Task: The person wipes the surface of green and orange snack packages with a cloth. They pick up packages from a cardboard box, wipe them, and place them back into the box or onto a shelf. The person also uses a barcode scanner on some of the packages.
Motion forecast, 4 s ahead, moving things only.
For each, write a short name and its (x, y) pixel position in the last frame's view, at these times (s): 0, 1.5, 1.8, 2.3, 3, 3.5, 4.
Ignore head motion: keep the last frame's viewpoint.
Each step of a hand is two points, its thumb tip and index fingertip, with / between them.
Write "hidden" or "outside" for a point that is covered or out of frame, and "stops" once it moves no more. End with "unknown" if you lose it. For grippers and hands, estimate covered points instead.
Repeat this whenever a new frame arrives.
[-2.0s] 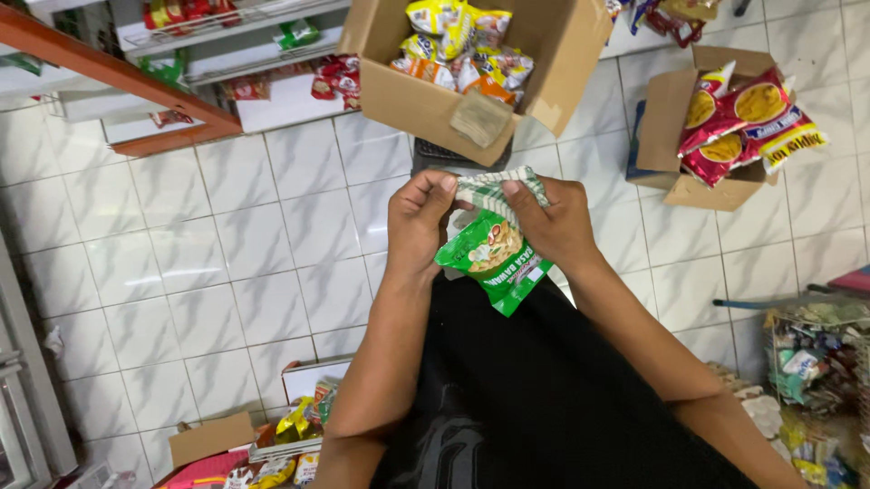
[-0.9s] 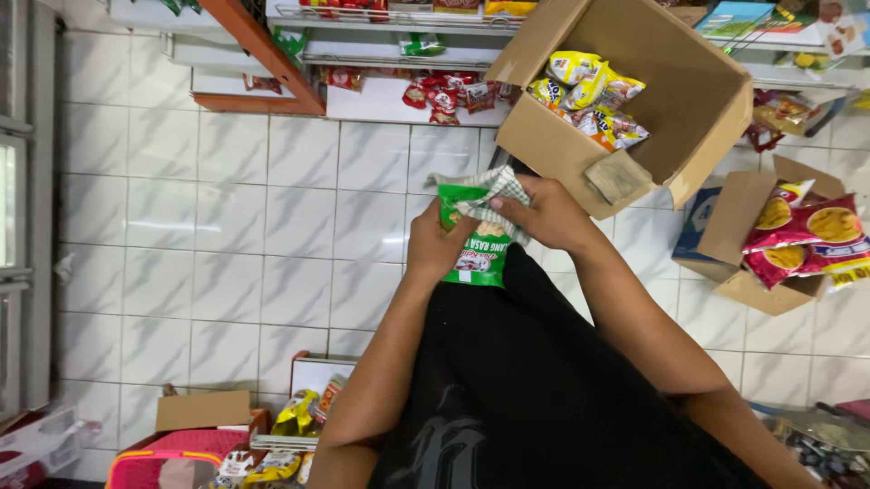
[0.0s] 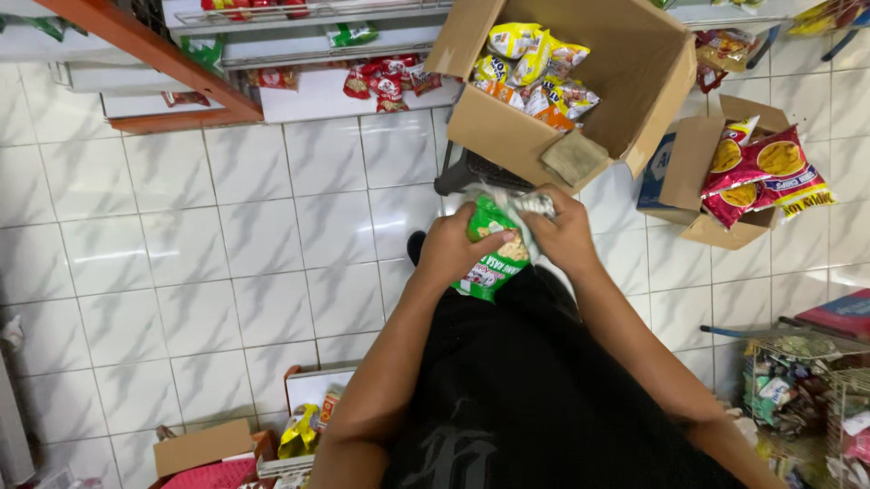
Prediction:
green snack bag: (492, 253) (595, 238) (623, 225) (652, 194) (751, 77) (752, 18) (793, 30)
green and white checked cloth: (522, 212) (635, 197) (672, 199) (679, 173) (739, 49) (785, 24) (760, 3)
left hand: (511, 242)/(479, 212) (618, 231)/(595, 196) (650, 229)/(639, 195) (691, 187)/(662, 158) (765, 55)/(730, 51) (746, 2)/(722, 3) (783, 16)/(761, 12)
right hand: (520, 215)/(522, 203) (628, 200)/(624, 191) (671, 188)/(652, 199) (684, 171)/(677, 177) (745, 48)/(739, 66) (798, 50)/(781, 43) (765, 18)/outside

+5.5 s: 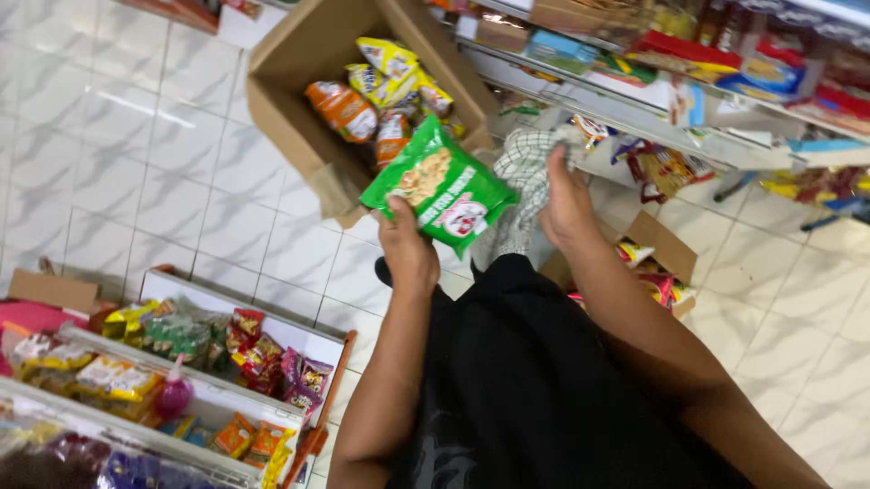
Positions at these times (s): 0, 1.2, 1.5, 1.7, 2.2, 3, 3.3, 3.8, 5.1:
green snack bag: (438, 190) (200, 351) (178, 336) (122, 308) (5, 254) outside outside outside outside
green and white checked cloth: (523, 183) (153, 293) (115, 290) (82, 244) (43, 194) outside outside outside outside
left hand: (392, 197)/(404, 183) (178, 295)/(217, 287) (176, 297)/(204, 296) (84, 321)/(123, 290) outside/(11, 254) outside outside outside outside
right hand: (565, 155)/(538, 147) (131, 280)/(138, 280) (91, 274)/(130, 289) (58, 230)/(102, 251) (46, 190)/(77, 206) outside outside outside outside

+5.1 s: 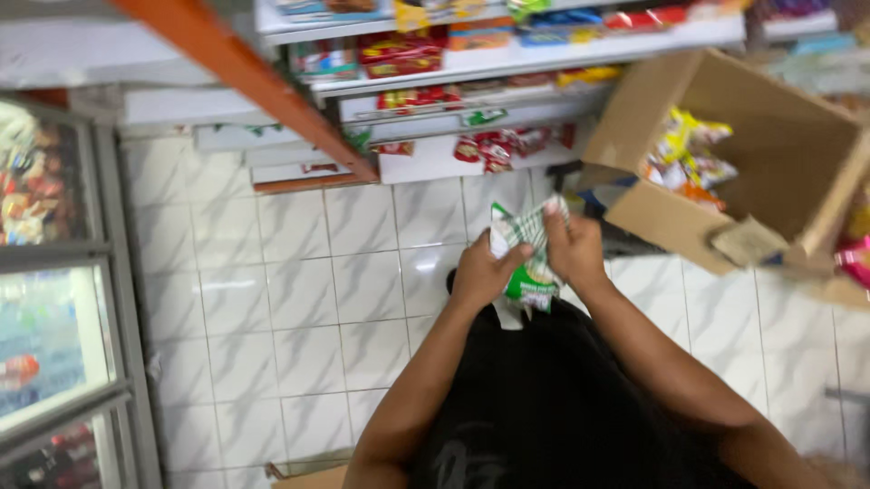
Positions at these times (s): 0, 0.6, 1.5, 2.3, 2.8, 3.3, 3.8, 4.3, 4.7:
green snack bag: (523, 265) (613, 197) (838, 205) (835, 185) (803, 175) (790, 223) (787, 191) (802, 156) (769, 231)
green and white checked cloth: (525, 234) (721, 209) outside outside outside outside outside outside outside
left hand: (528, 245)/(510, 234) (634, 203)/(622, 194) (834, 180)/(824, 181) (831, 153)/(822, 160) (788, 159)/(775, 167) (777, 211)/(776, 198) (792, 183)/(776, 177) (786, 188)/(777, 176) (771, 252)/(772, 230)
right hand: (545, 210)/(541, 233) (647, 251)/(665, 230) outside outside/(861, 213) (866, 224)/(864, 216) outside/(852, 217) (833, 217)/(794, 232) (843, 264)/(804, 252) (851, 219)/(856, 218)

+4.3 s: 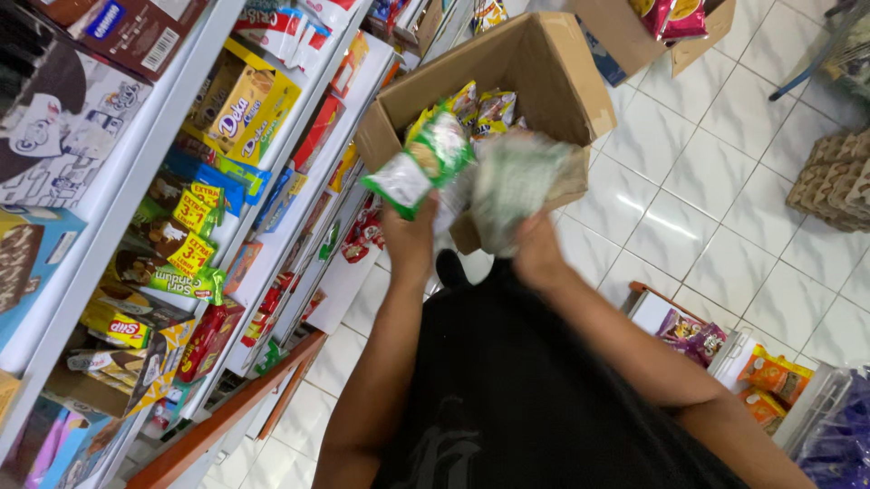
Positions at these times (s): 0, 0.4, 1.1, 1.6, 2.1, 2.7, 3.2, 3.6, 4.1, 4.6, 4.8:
green snack bag: (421, 163) (466, 230) (456, 267) (504, 243) (575, 238) (496, 235) (448, 233) (431, 238) (362, 296) (348, 275) (345, 259)
green and white checked cloth: (517, 187) (484, 192) (450, 206) (526, 185) (521, 195) (521, 195) (494, 191) (480, 188) (397, 248) (342, 258) (372, 251)
left hand: (436, 198)/(429, 185) (482, 244)/(469, 225) (461, 239)/(448, 239) (482, 269)/(509, 256) (546, 289)/(554, 240) (483, 213)/(474, 201) (422, 221)/(411, 219) (403, 239)/(397, 245) (352, 314)/(349, 312) (326, 282)/(323, 275) (310, 264)/(303, 258)
right hand: (526, 211)/(510, 208) (478, 201)/(488, 184) (459, 203)/(464, 207) (544, 204)/(513, 210) (591, 239)/(602, 200) (524, 234)/(522, 208) (486, 187)/(476, 200) (475, 259)/(462, 252) (454, 281)/(447, 275) (362, 264)/(345, 242) (359, 224)/(360, 217)

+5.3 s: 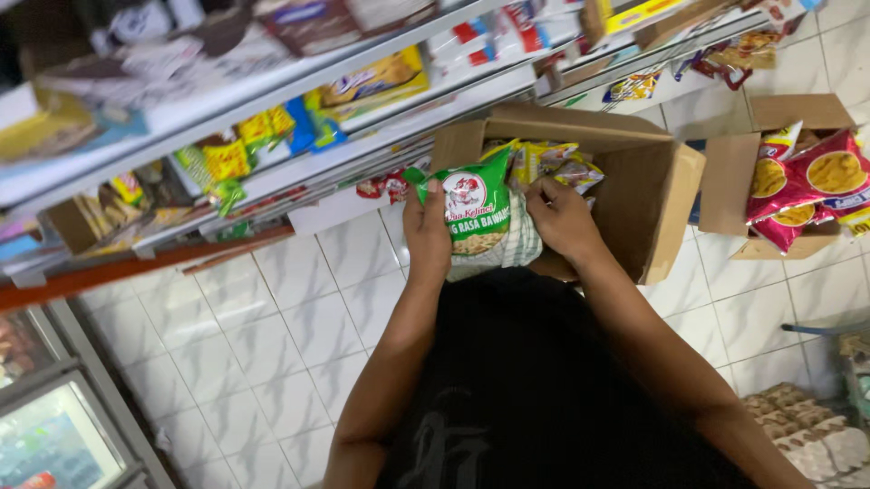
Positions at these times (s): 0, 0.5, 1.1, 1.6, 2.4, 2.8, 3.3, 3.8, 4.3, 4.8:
green snack bag: (469, 206) (476, 173) (664, 251) (616, 459) outside outside outside outside outside outside
green and white checked cloth: (514, 238) (481, 252) (549, 463) stops
left hand: (436, 183)/(443, 174) (440, 129)/(453, 120) (699, 215)/(709, 233) (653, 464)/(647, 474) outside outside outside outside outside outside
right hand: (529, 192)/(528, 203) (540, 186)/(531, 187) (647, 348)/(653, 332) outside outside unknown

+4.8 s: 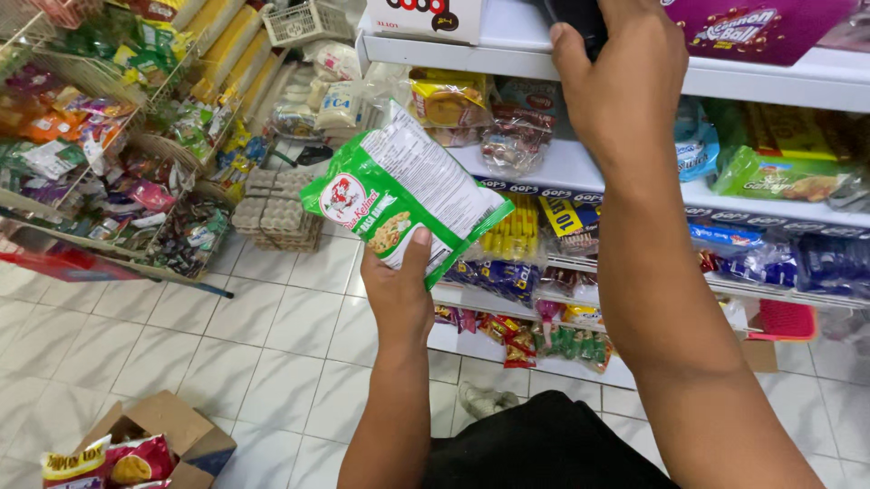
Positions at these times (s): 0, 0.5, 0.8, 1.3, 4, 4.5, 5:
green snack bag: (404, 198) (338, 211) (214, 325) outside hidden hidden hidden
black barcode scanner: (576, 19) (534, 40) hidden hidden hidden hidden hidden
left hand: (422, 232)/(408, 212) (367, 242)/(348, 226) (268, 380)/(203, 368) outside unknown

